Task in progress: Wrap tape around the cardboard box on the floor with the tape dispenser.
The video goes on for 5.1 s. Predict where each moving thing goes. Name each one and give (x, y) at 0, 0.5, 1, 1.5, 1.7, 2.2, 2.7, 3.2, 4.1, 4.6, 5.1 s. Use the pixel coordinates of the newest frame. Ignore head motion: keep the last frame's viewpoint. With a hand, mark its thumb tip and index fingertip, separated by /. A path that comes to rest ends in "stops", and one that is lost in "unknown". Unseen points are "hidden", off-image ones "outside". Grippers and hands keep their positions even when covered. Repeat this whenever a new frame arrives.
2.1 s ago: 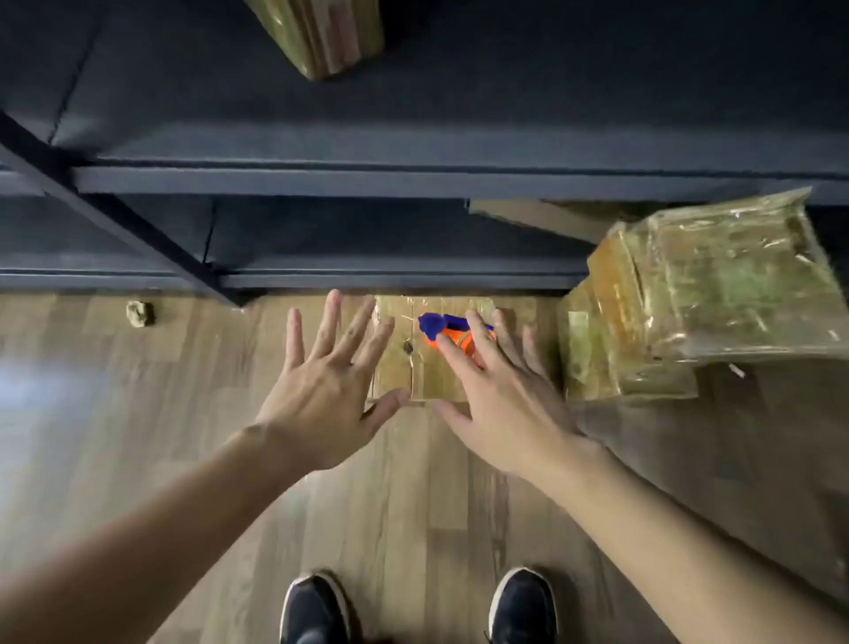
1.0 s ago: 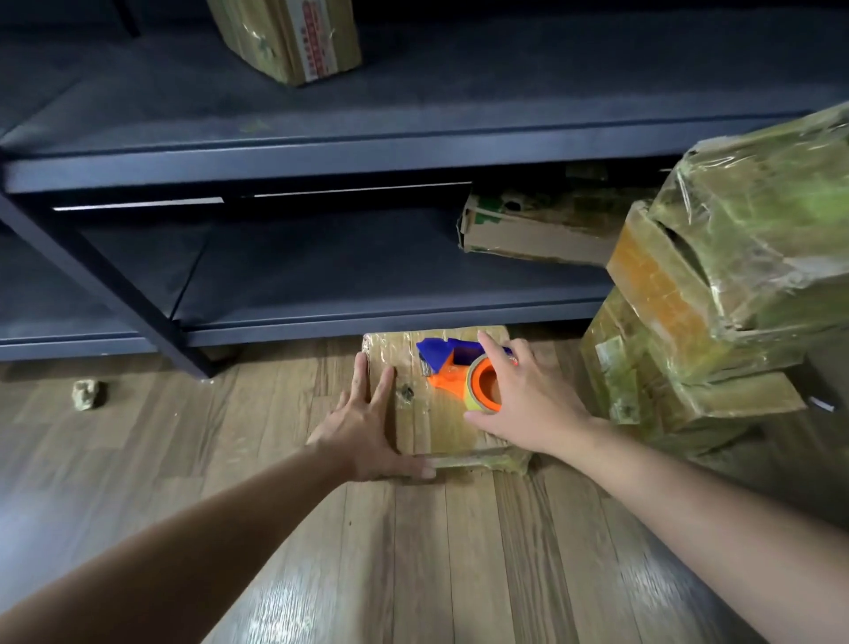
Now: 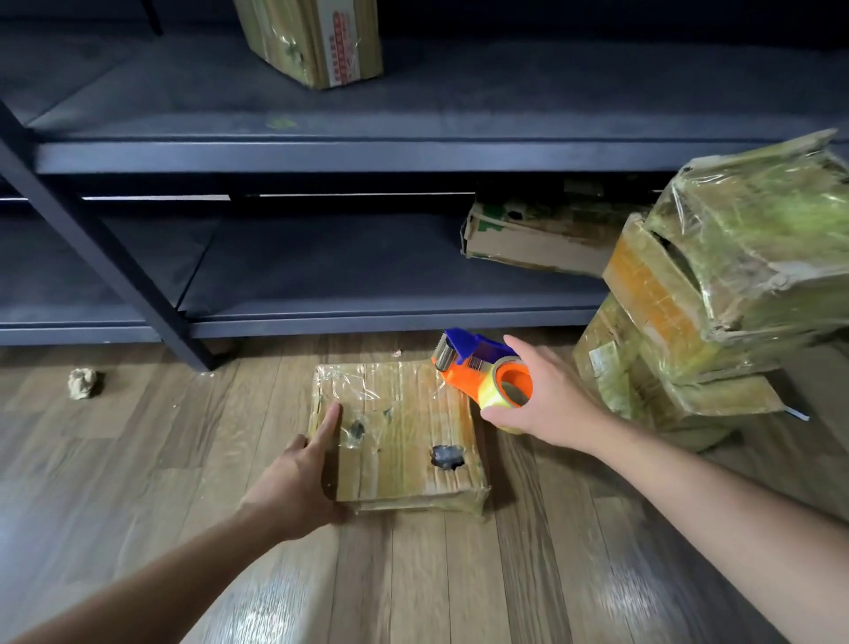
blue and orange tape dispenser: (483, 369) (425, 370) (391, 386) (365, 379) (342, 396) (327, 404) (339, 417) (337, 422) (335, 420) (334, 422) (370, 420)
left hand: (356, 520)/(331, 394) (340, 350)/(354, 379) (352, 363)/(360, 369) (297, 372)/(315, 384) (282, 418)/(302, 420) (290, 449)/(299, 432) (302, 448)/(312, 438) (311, 458)/(317, 449) (336, 459)/(345, 437) (356, 457)/(355, 434) (360, 468)/(358, 444)
right hand: (482, 412)/(507, 332) (434, 415)/(444, 317) (399, 386)/(414, 320) (371, 373)/(371, 343) (340, 398)/(340, 359) (325, 411)/(326, 367) (340, 431)/(328, 382) (338, 434)/(328, 394) (334, 433)/(323, 394) (334, 438)/(317, 395) (388, 429)/(364, 391)

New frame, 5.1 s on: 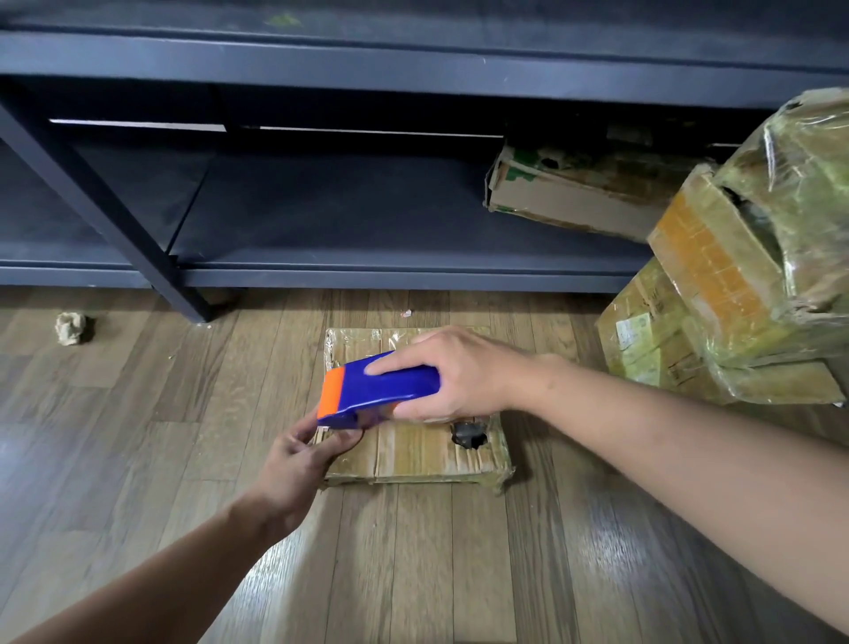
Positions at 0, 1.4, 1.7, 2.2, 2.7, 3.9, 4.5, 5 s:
blue and orange tape dispenser: (381, 389) (456, 372) (452, 372) (457, 375) (509, 373) (415, 371) (444, 383) (451, 364)
small flat taped cardboard box: (414, 412) (401, 390) (406, 392) (401, 391) (403, 393) (304, 388) (308, 387) (320, 388)
left hand: (368, 440)/(365, 410) (384, 464)/(346, 340) (433, 459)/(405, 332) (415, 464)/(398, 340) (421, 474)/(433, 333) (375, 459)/(356, 337) (379, 469)/(389, 332) (379, 451)/(409, 323)
right hand: (401, 400)/(374, 357) (463, 389)/(439, 342) (437, 385)/(413, 339) (449, 397)/(424, 343) (510, 402)/(479, 343) (422, 377)/(384, 337) (446, 403)/(416, 355) (456, 372)/(416, 331)

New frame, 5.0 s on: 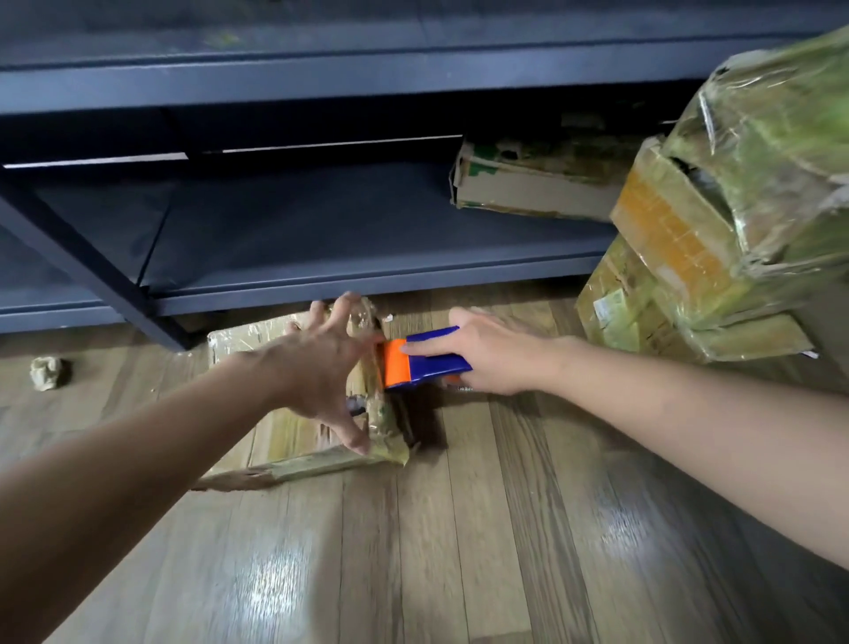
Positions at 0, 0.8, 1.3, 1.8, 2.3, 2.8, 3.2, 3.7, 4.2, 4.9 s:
blue and orange tape dispenser: (432, 360) (298, 385) (338, 362) (418, 336) (416, 337) (426, 339) (431, 361) (419, 371) (387, 352) (299, 407)
small flat taped cardboard box: (302, 398) (325, 437) (334, 436) (320, 418) (323, 422) (317, 415) (314, 416) (305, 425) (366, 405) (349, 425)
left hand: (370, 454)/(388, 325) (310, 493)/(294, 310) (337, 415)/(294, 317) (325, 430)/(289, 337) (358, 395)/(305, 314) (393, 410)/(345, 323) (381, 404)/(339, 325) (368, 338)/(273, 314) (304, 307)/(308, 328) (263, 367)/(294, 389)
right hand: (439, 367)/(394, 331) (296, 353)/(263, 339) (352, 351)/(289, 343) (419, 353)/(362, 307) (398, 355)/(368, 309) (419, 357)/(385, 311) (424, 380)/(392, 331) (408, 387)/(377, 336) (374, 365)/(343, 307) (278, 405)/(272, 394)

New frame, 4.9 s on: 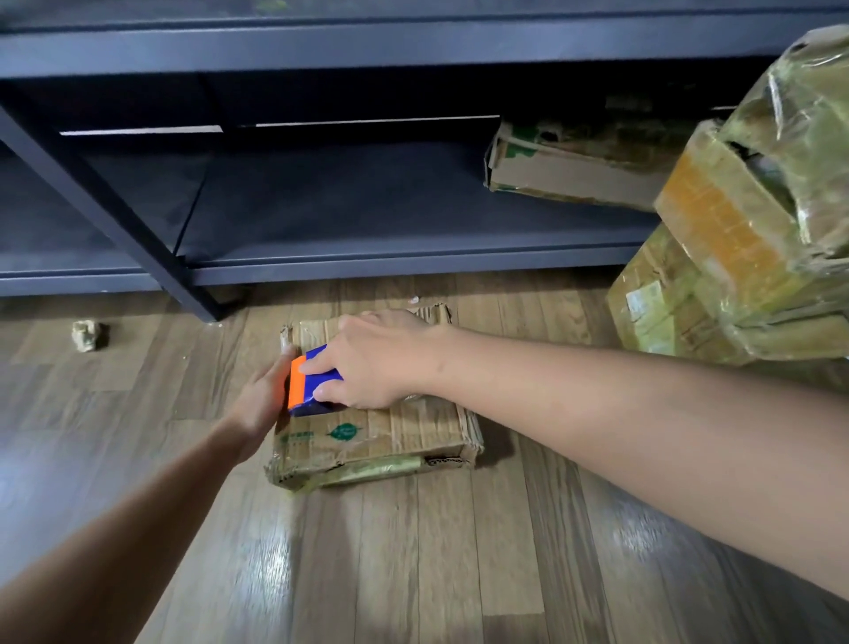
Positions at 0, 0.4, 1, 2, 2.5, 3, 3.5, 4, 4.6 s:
blue and orange tape dispenser: (330, 380) (333, 378) (357, 370) (388, 373) (387, 372) (386, 371) (408, 367) (444, 365) (428, 371)
small flat taped cardboard box: (374, 402) (379, 401) (398, 392) (423, 397) (424, 396) (423, 396) (424, 396) (424, 394) (415, 396)
left hand: (294, 340)/(322, 364) (336, 453)/(302, 332) (373, 433)/(321, 315) (405, 416)/(357, 321) (405, 414)/(348, 318) (404, 415)/(350, 321) (402, 409)/(353, 332) (402, 409)/(353, 334) (437, 463)/(378, 332)
right hand: (311, 377)/(304, 366) (314, 394)/(301, 366) (355, 389)/(315, 346) (375, 389)/(349, 351) (378, 391)/(349, 354) (379, 388)/(346, 351) (417, 378)/(369, 340) (453, 379)/(406, 334) (416, 391)/(383, 346)

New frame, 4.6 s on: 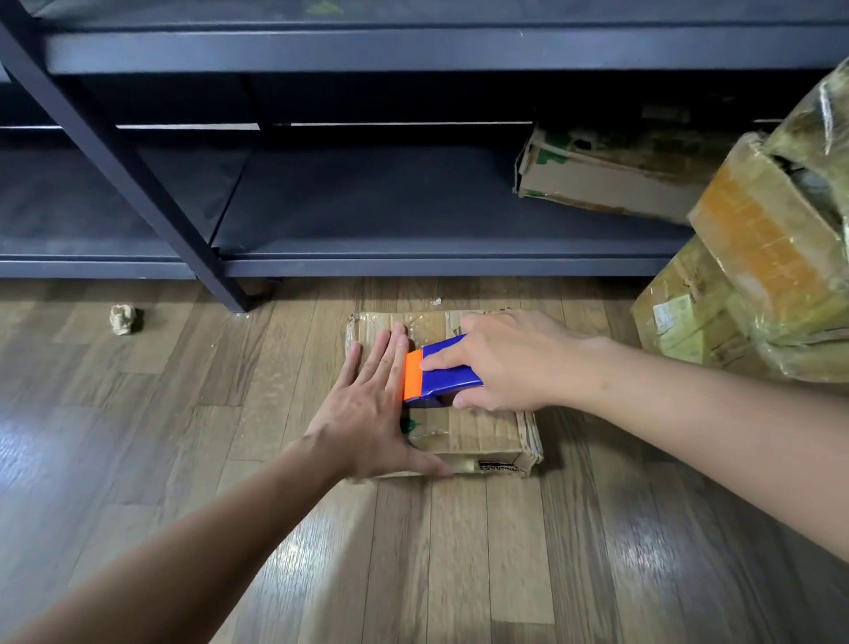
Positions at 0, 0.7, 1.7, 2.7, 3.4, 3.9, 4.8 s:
blue and orange tape dispenser: (451, 372) (511, 372) (458, 371) (504, 370) (476, 325) (385, 386) (402, 385)
small flat taped cardboard box: (436, 396) (442, 399) (377, 397) (376, 396) (408, 390) (420, 436) (427, 435)
left hand: (455, 464)/(403, 331) (418, 420)/(370, 329) (303, 362)/(297, 382) (469, 326)/(432, 320) (422, 275)/(410, 304) (349, 329)/(399, 329) (390, 350)/(387, 357)
right hand: (439, 390)/(408, 344) (506, 398)/(470, 345) (460, 396)/(422, 341) (500, 400)/(469, 342) (458, 351)/(423, 287) (363, 411)/(340, 353) (385, 423)/(352, 354)

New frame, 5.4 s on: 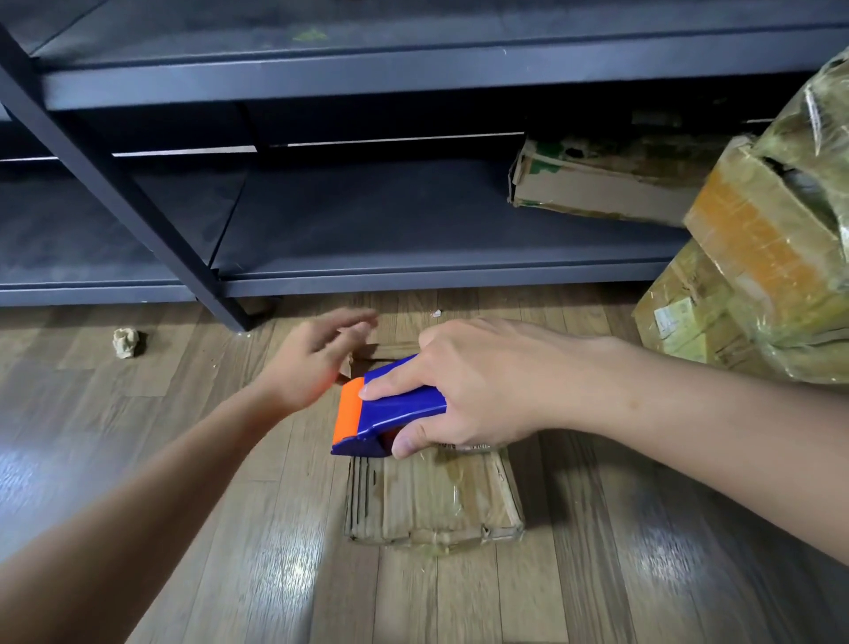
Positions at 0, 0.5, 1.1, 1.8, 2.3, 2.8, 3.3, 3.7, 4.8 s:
blue and orange tape dispenser: (398, 409) (397, 412) (457, 403) (451, 387) (428, 368) (430, 364) (430, 366) (472, 380) (466, 376)
small flat taped cardboard box: (430, 451) (425, 459) (417, 453) (413, 434) (388, 423) (358, 418) (354, 419) (347, 420) (331, 416)
left hand: (370, 327)/(388, 320) (403, 500)/(387, 361) (388, 478)/(383, 368) (367, 365)/(347, 423) (352, 354)/(328, 393) (332, 343)/(288, 368) (357, 363)/(313, 311) (334, 354)/(296, 309) (337, 408)/(325, 329)
right hand: (382, 443)/(348, 377) (376, 452)/(343, 383) (439, 445)/(398, 375) (431, 420)/(397, 360) (413, 401)/(380, 348) (424, 401)/(385, 338) (425, 398)/(386, 341) (470, 410)/(433, 347) (467, 405)/(435, 337)

